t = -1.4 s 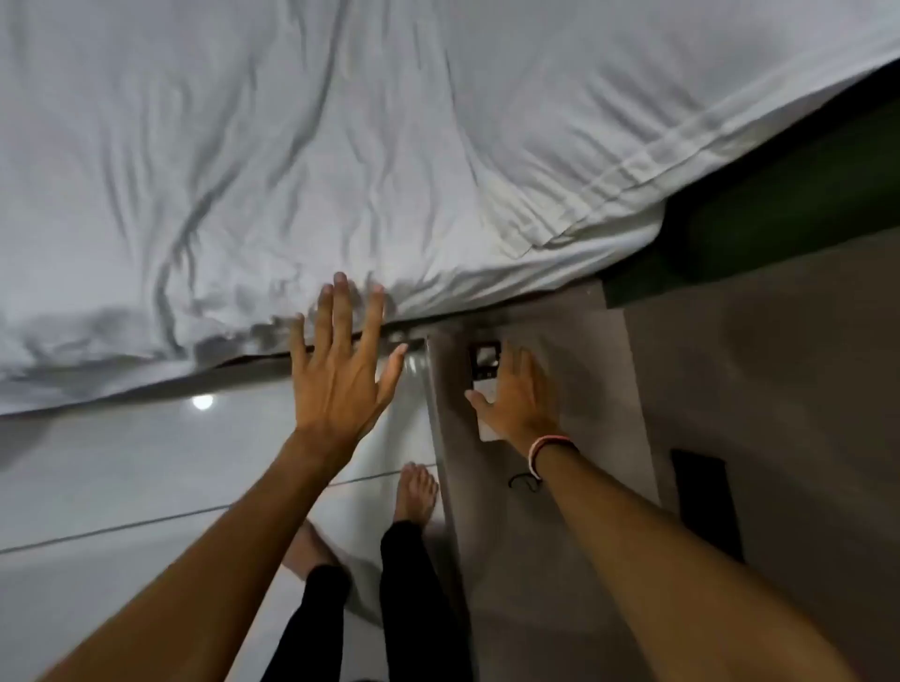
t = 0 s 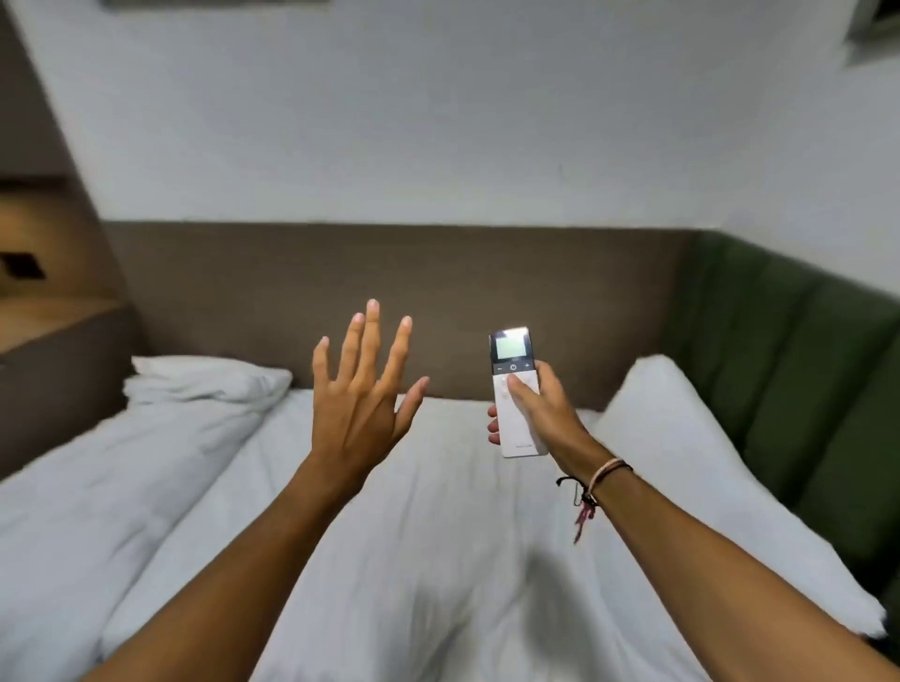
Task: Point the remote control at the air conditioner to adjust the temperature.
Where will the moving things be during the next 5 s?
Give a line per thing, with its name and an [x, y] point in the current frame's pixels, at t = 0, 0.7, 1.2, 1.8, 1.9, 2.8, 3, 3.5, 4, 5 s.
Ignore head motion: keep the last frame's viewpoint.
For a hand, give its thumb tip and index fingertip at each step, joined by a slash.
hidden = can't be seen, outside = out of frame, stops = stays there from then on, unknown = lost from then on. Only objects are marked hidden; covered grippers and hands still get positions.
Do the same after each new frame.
white air conditioner remote control: [516, 392] [295, 44] [209, 15] [202, 27] [190, 18] [188, 6] [195, 23] [224, 75] [247, 81] [246, 75]
left hand: [420, 379]/[396, 327] [125, 46]/outside [32, 4]/outside [31, 43]/outside [27, 46]/outside outside [3, 51]/outside outside [12, 72]/outside [5, 69]/outside
right hand: [510, 379]/[510, 377] [283, 13]/[279, 25] outside outside/[196, 4] outside outside outside/[193, 9] [234, 13]/[222, 64] [256, 17]/[245, 71] [258, 5]/[248, 59]

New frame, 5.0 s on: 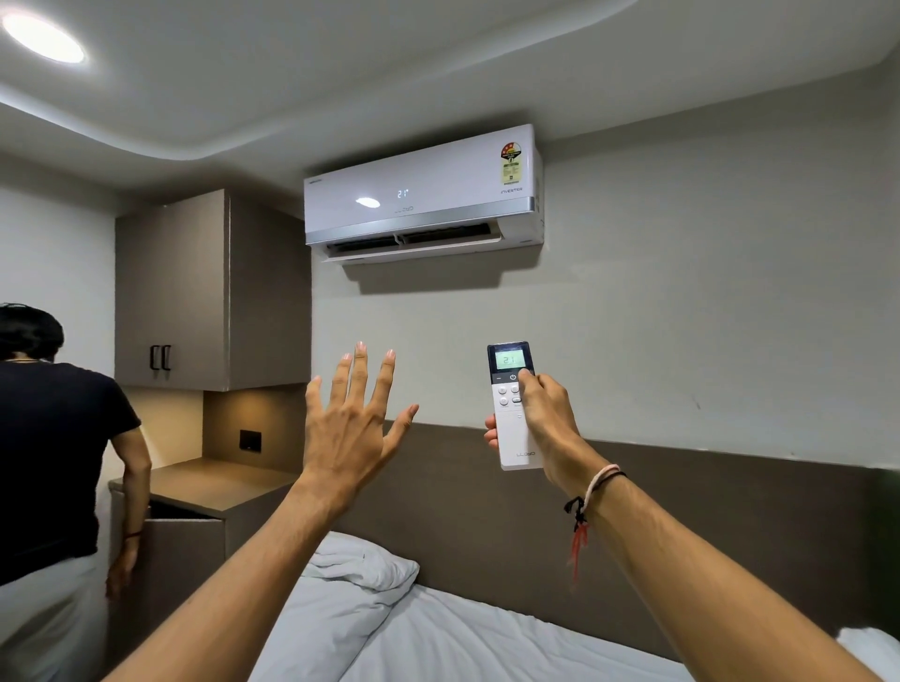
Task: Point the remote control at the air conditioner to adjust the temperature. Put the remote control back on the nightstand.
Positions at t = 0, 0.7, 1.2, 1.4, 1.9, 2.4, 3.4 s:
white air conditioner remote control: [516, 406] [525, 409] [569, 416] [614, 438] [790, 651] outside outside
left hand: [413, 406]/[385, 362] [416, 409]/[388, 366] [454, 420]/[425, 373] [500, 439]/[473, 389] [676, 623]/[638, 558] outside outside
right hand: [524, 372]/[509, 390] [481, 403]/[520, 395] [539, 410]/[557, 410] [582, 431]/[608, 431] [748, 643]/[787, 630] outside outside

